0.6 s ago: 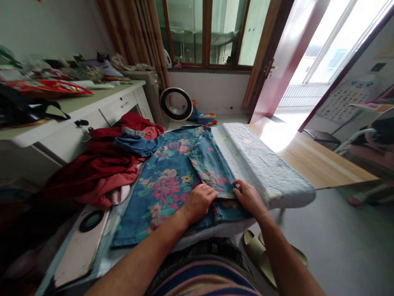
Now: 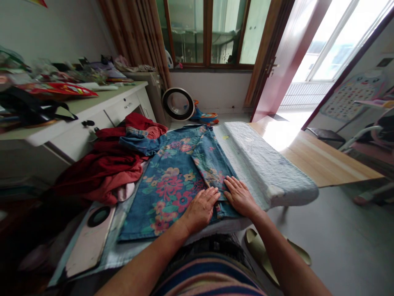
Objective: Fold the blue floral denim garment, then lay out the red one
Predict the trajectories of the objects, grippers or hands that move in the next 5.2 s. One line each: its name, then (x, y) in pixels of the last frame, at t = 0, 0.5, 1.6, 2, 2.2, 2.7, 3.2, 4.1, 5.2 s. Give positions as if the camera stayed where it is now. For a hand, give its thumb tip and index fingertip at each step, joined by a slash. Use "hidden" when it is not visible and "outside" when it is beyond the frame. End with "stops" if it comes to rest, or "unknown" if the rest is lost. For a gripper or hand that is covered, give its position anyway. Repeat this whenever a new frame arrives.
left hand: (211, 208)/(221, 195) (212, 212)/(217, 196) (211, 213)/(216, 198) (211, 213)/(216, 198) (211, 213)/(215, 198) (208, 213)/(215, 196) (199, 199)/(205, 187) (158, 157)/(148, 146) (157, 165)/(155, 158)
right hand: (225, 193)/(223, 181) (214, 184)/(209, 175) (199, 178)/(198, 168) (199, 176)/(198, 168) (199, 177)/(198, 168) (196, 163)/(198, 161) (196, 168)/(196, 160) (196, 169)/(196, 161) (187, 160)/(185, 158)

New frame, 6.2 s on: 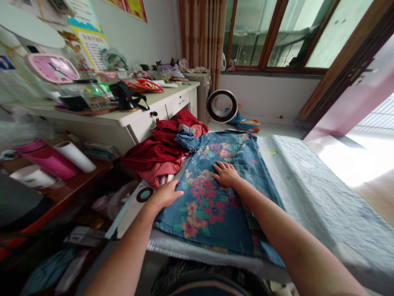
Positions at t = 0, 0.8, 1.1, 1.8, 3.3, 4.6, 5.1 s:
blue floral denim garment: (215, 186) (231, 184) (234, 182) (234, 183) (241, 183) (235, 185) (239, 183)
left hand: (182, 192)/(181, 188) (213, 196)/(216, 187) (233, 229)/(241, 209) (206, 168)/(193, 154) (227, 162)/(223, 156) (214, 176)/(213, 168) (213, 179)/(216, 171)
right hand: (213, 176)/(213, 166) (220, 205)/(213, 204) (233, 190)/(231, 187) (234, 199)/(233, 197) (236, 200)/(234, 195) (230, 155)/(227, 154) (251, 157)/(248, 151)

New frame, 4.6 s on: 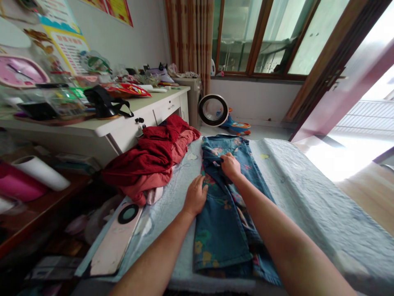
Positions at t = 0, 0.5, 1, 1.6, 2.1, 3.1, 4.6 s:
blue floral denim garment: (229, 193) (233, 191) (233, 191) (232, 193) (230, 192) (236, 194) (238, 196)
left hand: (207, 185)/(206, 177) (206, 188)/(209, 179) (199, 183)/(204, 176) (204, 188)/(207, 181) (212, 194)/(213, 184) (216, 199)/(206, 174) (224, 214)/(222, 197)
right hand: (223, 162)/(220, 161) (244, 163)/(241, 157) (218, 172)/(219, 172) (224, 181)/(229, 173) (229, 194)/(232, 183) (230, 199)/(230, 197) (245, 253)/(238, 230)

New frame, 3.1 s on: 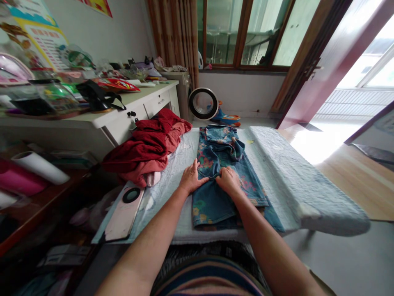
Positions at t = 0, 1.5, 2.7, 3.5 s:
left hand: (208, 179)/(198, 159) (215, 188)/(213, 176) (207, 174)/(209, 173) (210, 166)/(208, 159)
right hand: (219, 177)/(219, 176) (231, 212)/(226, 197) (214, 188)/(213, 178) (236, 147)/(238, 148)

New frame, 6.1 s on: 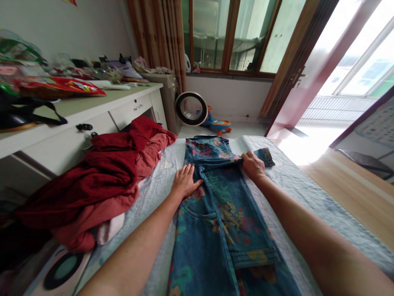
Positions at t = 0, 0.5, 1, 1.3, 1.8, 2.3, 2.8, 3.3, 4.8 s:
blue floral denim garment: (215, 201) (214, 201) (211, 196) stops
left hand: (202, 179)/(194, 166) (202, 178)/(196, 167) (200, 177)/(195, 167) (203, 180)/(197, 168) (206, 174)/(204, 165) (209, 176)/(205, 165) (208, 173)/(206, 165) (208, 175)/(203, 164) (189, 169)/(189, 162)
right hand: (244, 160)/(241, 160) (220, 167)/(217, 165) (209, 166)/(206, 164) (212, 163)/(208, 159) (209, 165)/(208, 158) (211, 165)/(208, 161) (216, 161)/(213, 156) (210, 165)/(210, 162) (199, 172)/(197, 166)

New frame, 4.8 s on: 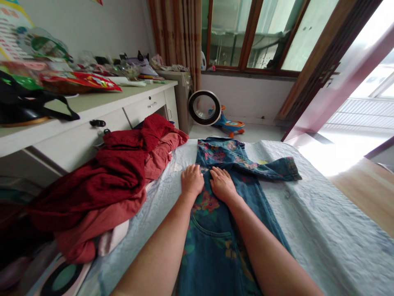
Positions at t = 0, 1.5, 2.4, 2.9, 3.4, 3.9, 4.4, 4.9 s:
blue floral denim garment: (225, 206) (224, 204) (227, 201) (228, 196) (227, 194) (227, 194) (227, 197) (225, 198)
left hand: (200, 174)/(200, 166) (199, 170)/(200, 164) (203, 152)/(199, 146) (203, 145)/(200, 140) unknown

